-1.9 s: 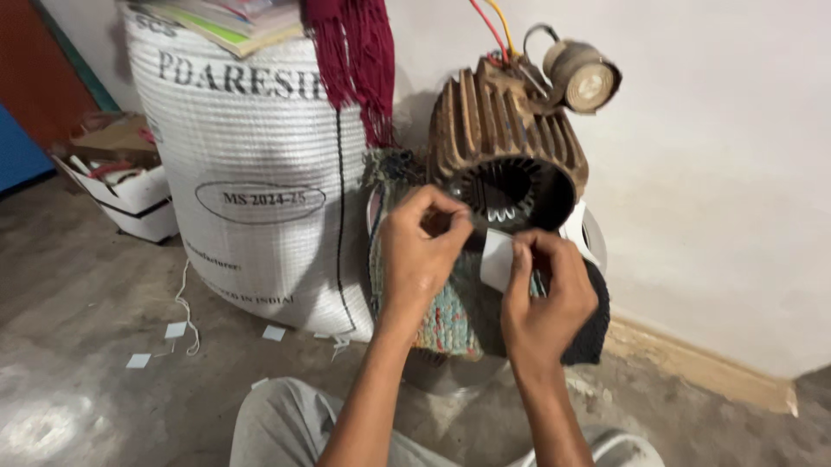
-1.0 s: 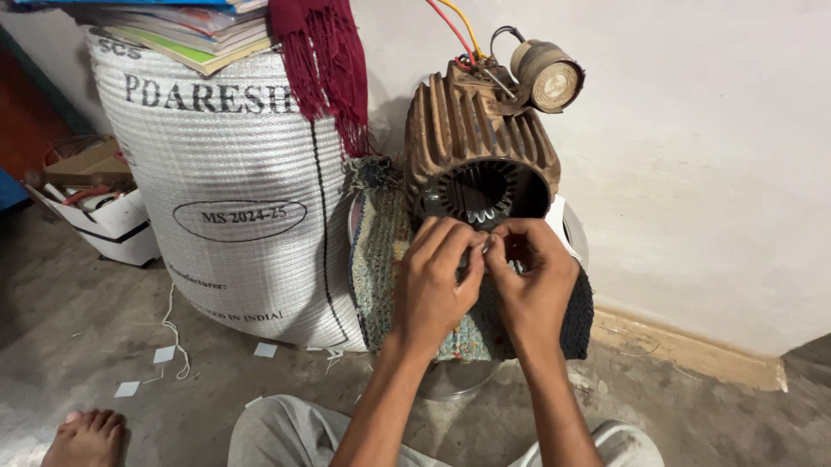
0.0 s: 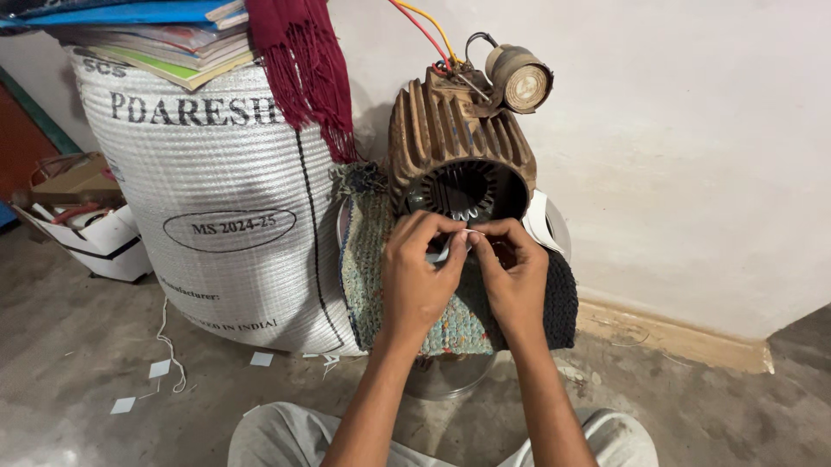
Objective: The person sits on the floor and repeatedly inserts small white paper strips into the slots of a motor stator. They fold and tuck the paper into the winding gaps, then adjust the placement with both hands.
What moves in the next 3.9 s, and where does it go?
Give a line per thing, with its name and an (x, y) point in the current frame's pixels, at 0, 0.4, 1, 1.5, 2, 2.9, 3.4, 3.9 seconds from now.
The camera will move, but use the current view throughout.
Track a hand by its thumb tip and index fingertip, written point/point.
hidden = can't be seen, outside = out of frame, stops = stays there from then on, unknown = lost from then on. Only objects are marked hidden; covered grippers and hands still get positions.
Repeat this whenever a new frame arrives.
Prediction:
white paper strip: (469, 233) (463, 234) (494, 238) (493, 244) (490, 248) (488, 249) (459, 230) (469, 249)
left hand: (462, 235)/(457, 229) (469, 241)/(462, 221) (470, 251)/(468, 234) (237, 313)/(228, 304) (112, 387)/(109, 386) (93, 338)/(104, 348) (430, 240)/(417, 224) (449, 246)/(448, 241)
right hand: (474, 235)/(474, 233) (493, 224)/(490, 226) (514, 226)/(518, 229) (519, 236)/(519, 236) (515, 237)/(515, 238) (511, 239)/(512, 240) (493, 220)/(490, 216) (472, 258)/(479, 258)

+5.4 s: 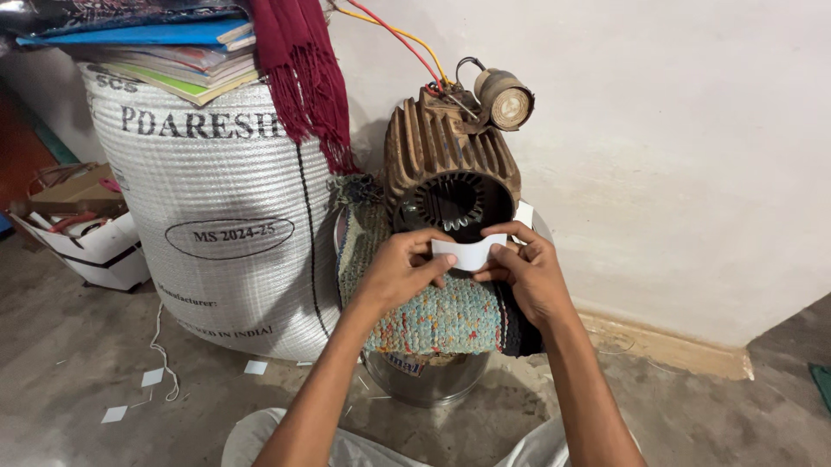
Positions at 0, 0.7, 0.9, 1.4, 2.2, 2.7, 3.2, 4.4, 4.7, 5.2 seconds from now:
left hand: (449, 261)/(451, 249) (448, 255)/(456, 243) (445, 255)/(455, 245) (444, 267)/(443, 228) (437, 260)/(446, 246) (417, 244)/(421, 242) (419, 242)/(425, 237) (464, 266)/(462, 254) (461, 282)/(462, 248) (462, 284)/(459, 254)
right hand: (492, 247)/(485, 232) (476, 253)/(466, 241) (473, 253)/(465, 245) (482, 252)/(475, 237) (455, 266)/(460, 255) (488, 261)/(478, 256) (489, 254)/(474, 242) (472, 267)/(481, 262) (485, 277)/(492, 258) (471, 284)/(473, 263)

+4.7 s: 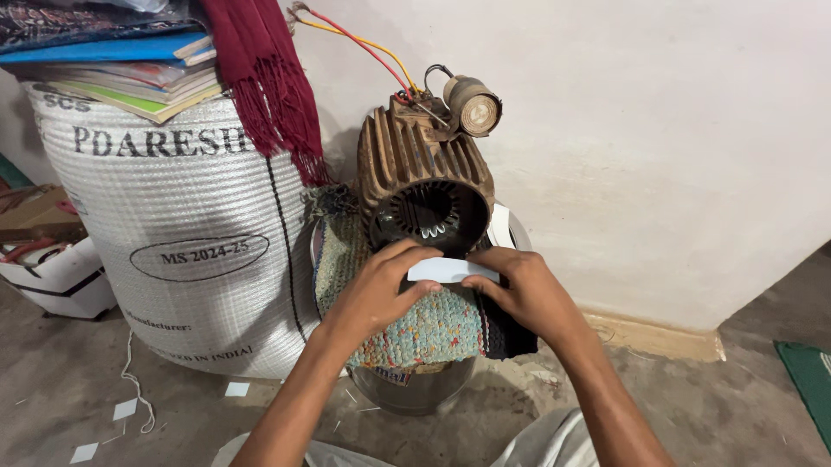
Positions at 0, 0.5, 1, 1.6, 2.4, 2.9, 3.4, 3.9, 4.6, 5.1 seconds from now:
white paper strip: (452, 271) (447, 276) (464, 268) (473, 243) hidden hidden hidden hidden hidden hidden
left hand: (441, 290)/(439, 255) (442, 292)/(437, 261) (435, 277)/(439, 250) (432, 259)/(431, 237) (431, 264)/(436, 256) (430, 265)/(434, 258) (431, 266)/(434, 260) stops
right hand: (465, 283)/(471, 263) (451, 291)/(452, 269) (460, 285)/(465, 260) (464, 249)/(477, 234) (456, 237)/(467, 227) (460, 232)/(469, 227) (469, 229)/(470, 228) (466, 233)/(471, 221) (460, 241)/(469, 231) (462, 238)/(460, 232)

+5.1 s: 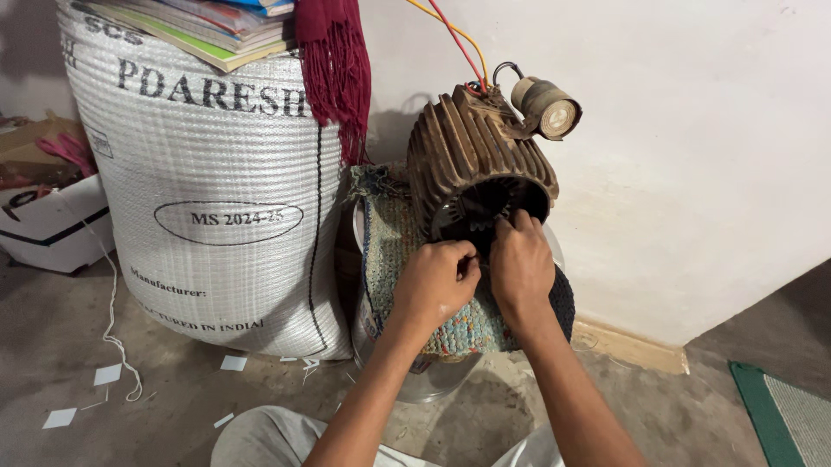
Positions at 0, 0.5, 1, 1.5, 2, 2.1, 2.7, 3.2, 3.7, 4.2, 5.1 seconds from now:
left hand: (477, 262)/(475, 258) (479, 257)/(475, 253) (474, 254)/(471, 251) (480, 242)/(476, 242) (482, 224)/(481, 207) (480, 215)/(482, 207) (485, 209)/(491, 207) (487, 211)/(489, 212) (475, 224)/(484, 212) (479, 219)/(486, 215) (481, 226)/(480, 220)
right hand: (503, 236)/(501, 229) (502, 232)/(512, 229) (507, 231)/(509, 223) (513, 228)/(517, 229) (513, 226)/(515, 218) (516, 221)/(513, 217) (519, 225)/(516, 209) (496, 243)/(514, 227) (502, 228)/(509, 231) (509, 230)/(513, 227) (495, 221)/(513, 229)

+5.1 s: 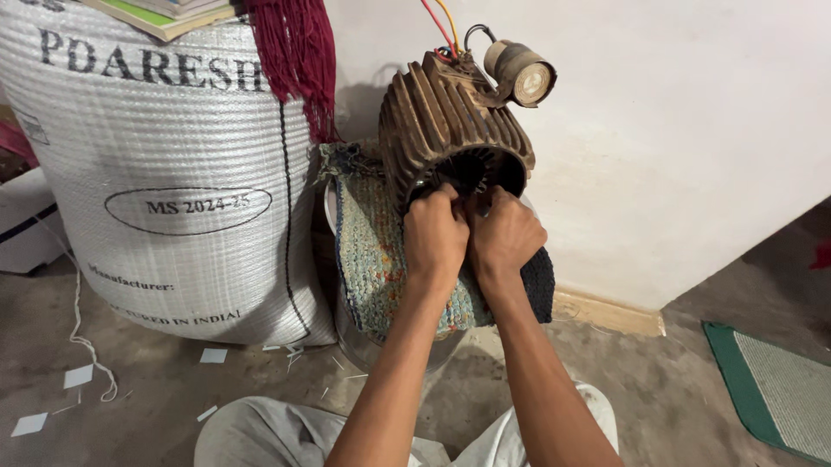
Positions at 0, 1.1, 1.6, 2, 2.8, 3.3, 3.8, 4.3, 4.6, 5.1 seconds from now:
left hand: (456, 203)/(455, 196) (464, 205)/(457, 207) (461, 205)/(456, 208) (466, 204)/(463, 181) (446, 212)/(441, 206) (447, 216)/(443, 218) stops
right hand: (471, 196)/(490, 204) (487, 204)/(494, 201) (481, 219)/(495, 205) (483, 220)/(491, 208) (470, 216)/(489, 220) (472, 216)/(489, 211) (471, 216)/(484, 212) (476, 211)/(488, 197) (475, 221)/(492, 208) (476, 224)/(489, 209)

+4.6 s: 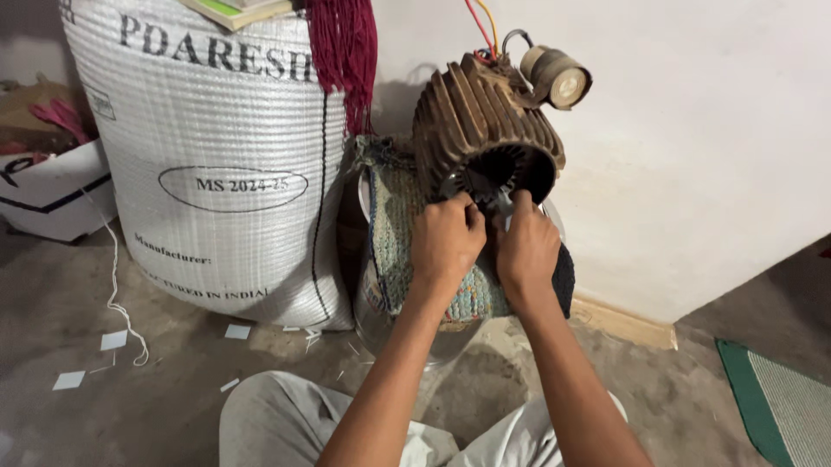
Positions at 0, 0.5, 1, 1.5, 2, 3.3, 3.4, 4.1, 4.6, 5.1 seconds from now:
right hand: (499, 216)/(517, 204) (501, 219)/(515, 204) (498, 215)/(512, 208) (494, 210)/(511, 200) (495, 206)/(514, 197) (510, 207)/(509, 202) (512, 204)/(509, 197) (508, 193)/(517, 190) (571, 227)/(562, 236) (538, 222)/(547, 220)

